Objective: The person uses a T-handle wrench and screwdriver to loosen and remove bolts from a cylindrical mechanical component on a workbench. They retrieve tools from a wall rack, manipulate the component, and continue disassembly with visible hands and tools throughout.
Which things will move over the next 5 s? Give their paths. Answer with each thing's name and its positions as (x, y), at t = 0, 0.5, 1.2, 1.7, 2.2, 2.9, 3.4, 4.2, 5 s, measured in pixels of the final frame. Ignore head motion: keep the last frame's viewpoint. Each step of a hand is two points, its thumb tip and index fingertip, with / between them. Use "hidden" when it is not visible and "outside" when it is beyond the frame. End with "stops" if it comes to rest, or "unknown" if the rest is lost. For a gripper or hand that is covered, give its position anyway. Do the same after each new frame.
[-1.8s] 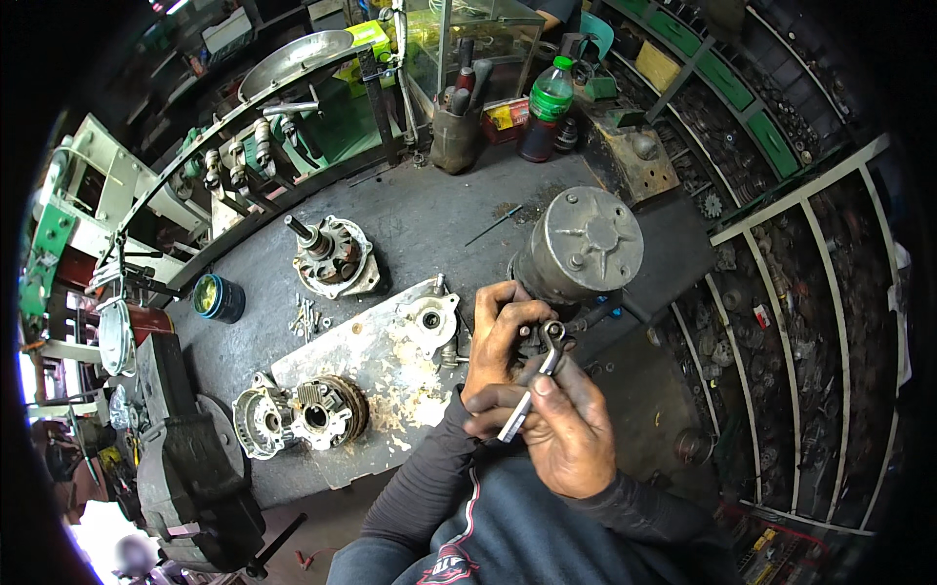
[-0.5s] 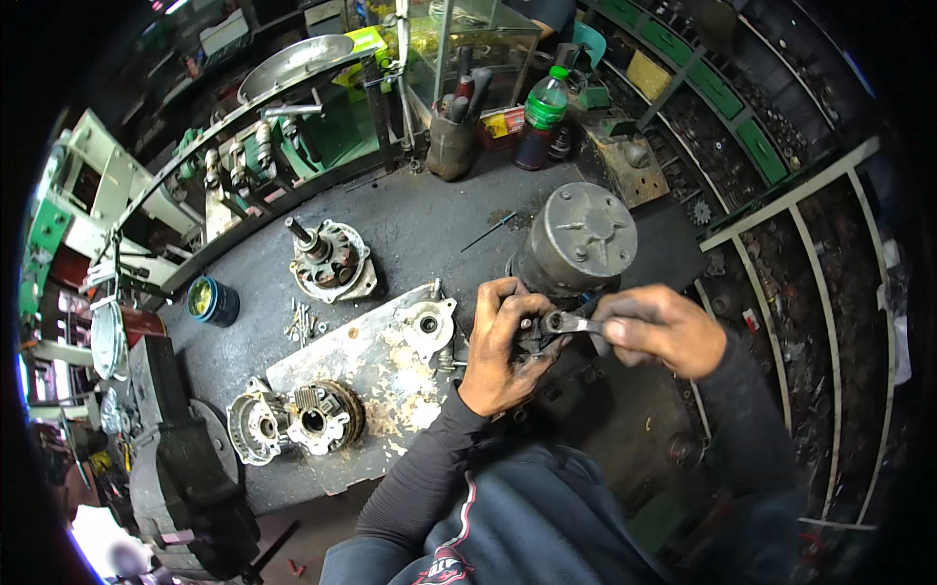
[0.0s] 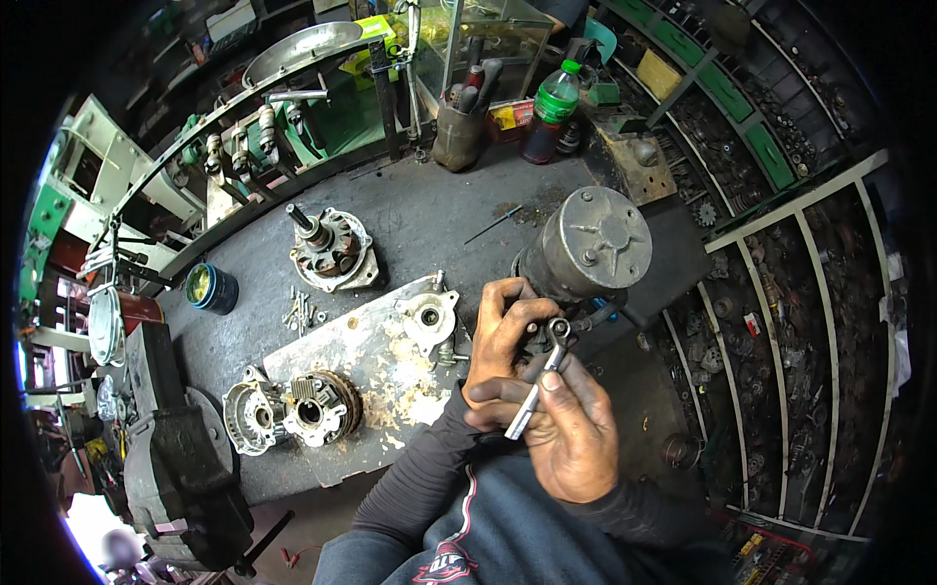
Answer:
silver offset ring wrench: (540, 380) (631, 341) (601, 346) (572, 382) (603, 333) (535, 379) (631, 336) (603, 330) (535, 384)
right hand: (561, 374)/(529, 366) (638, 357)/(617, 373) (601, 346)/(584, 369) (582, 381)/(556, 380) (607, 337)/(602, 356) (560, 378)/(530, 364) (647, 352)/(623, 366) (609, 329)/(604, 349) (545, 386)/(517, 374)

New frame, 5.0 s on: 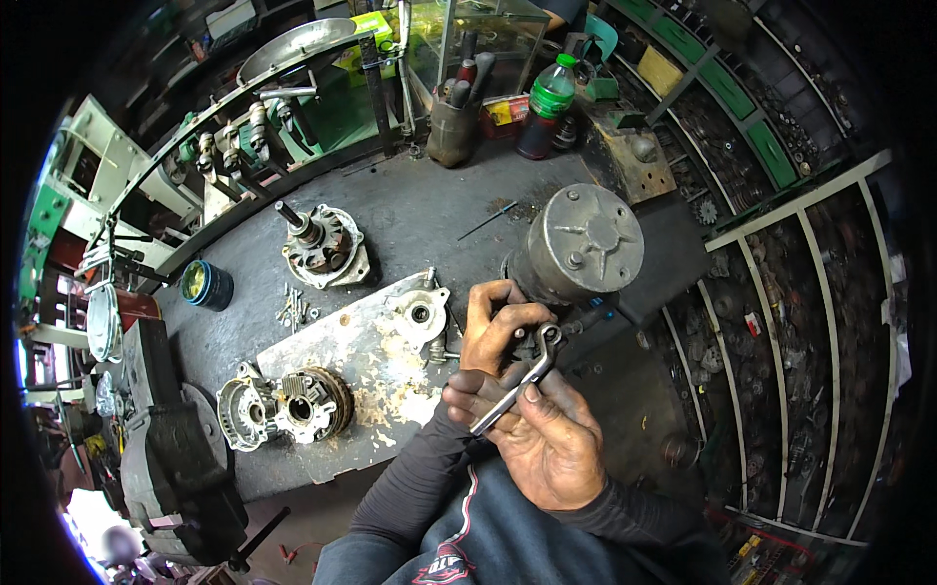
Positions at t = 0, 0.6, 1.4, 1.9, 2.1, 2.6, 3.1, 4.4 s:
silver offset ring wrench: (521, 385) (615, 344) (591, 333) (535, 388) (522, 382) (579, 384) (580, 368) (613, 353)
right hand: (531, 387)/(502, 373) (621, 351)/(597, 364) (590, 332)/(580, 352) (550, 383)/(519, 372) (545, 381)/(519, 374) (594, 383)/(567, 390) (570, 348)/(553, 363) (622, 358)/(607, 381)

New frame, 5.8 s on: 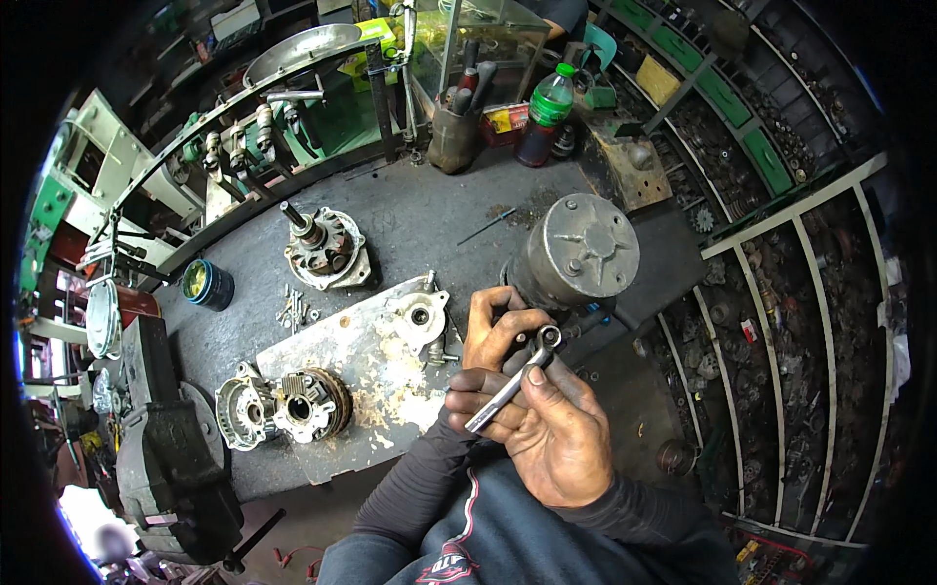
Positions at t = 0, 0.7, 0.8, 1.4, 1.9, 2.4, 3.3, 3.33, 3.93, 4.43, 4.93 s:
silver offset ring wrench: (517, 382) (553, 391) (537, 391) (607, 367) (546, 387) (577, 389) (568, 400) (563, 399) (606, 344) (556, 397) (593, 374)
left hand: (545, 354)/(541, 315) (548, 360)/(543, 319) (547, 361)/(540, 320) (556, 358)/(552, 320) (556, 364)/(550, 318) (557, 363)/(552, 321) (559, 368)/(554, 326) (560, 369)/(554, 326) (564, 359)/(563, 321) (560, 362)/(566, 326) (571, 367)/(577, 325)
right hand: (549, 371)/(513, 365) (565, 381)/(530, 380) (558, 385)/(523, 383) (620, 377)/(596, 383) (562, 367)/(534, 377) (589, 391)/(560, 396) (583, 398)/(560, 397) (577, 395)/(554, 393) (608, 347)/(609, 366) (574, 390)/(541, 380) (594, 352)/(593, 367)

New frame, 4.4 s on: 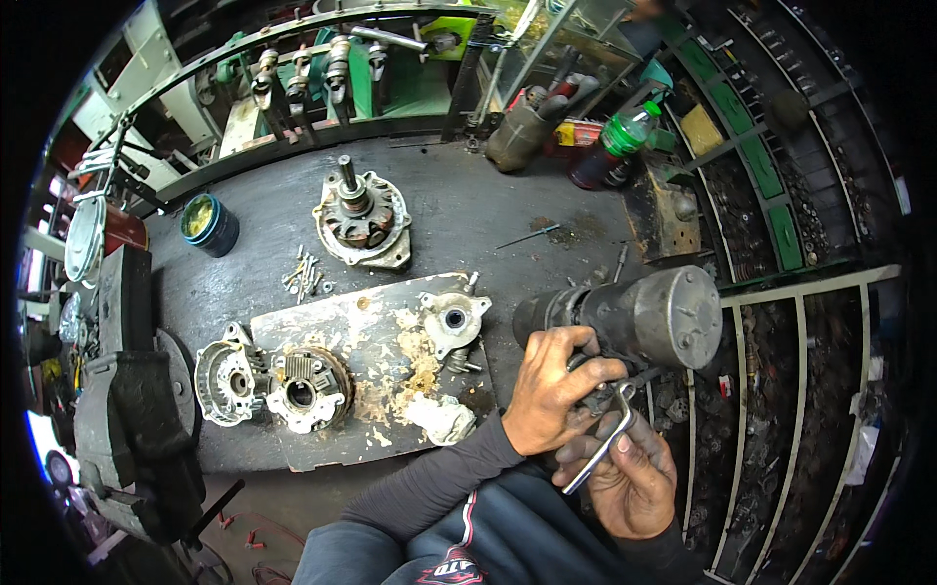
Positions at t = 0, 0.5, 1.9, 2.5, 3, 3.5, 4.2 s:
silver offset ring wrench: (609, 439) (647, 424) (662, 454) (671, 429) (638, 450) (606, 441) (601, 449)
left hand: (600, 399)/(620, 369) (607, 405)/(631, 371) (631, 413)/(649, 389) (623, 416)/(638, 392) (609, 427)/(627, 395) (603, 429)/(620, 387) (604, 420)/(615, 382)
right hand: (629, 435)/(595, 419) (659, 406)/(643, 414) (666, 456)/(651, 450) (666, 427)/(667, 415) (648, 459)/(620, 457) (625, 449)/(594, 423) (615, 450)/(584, 417)

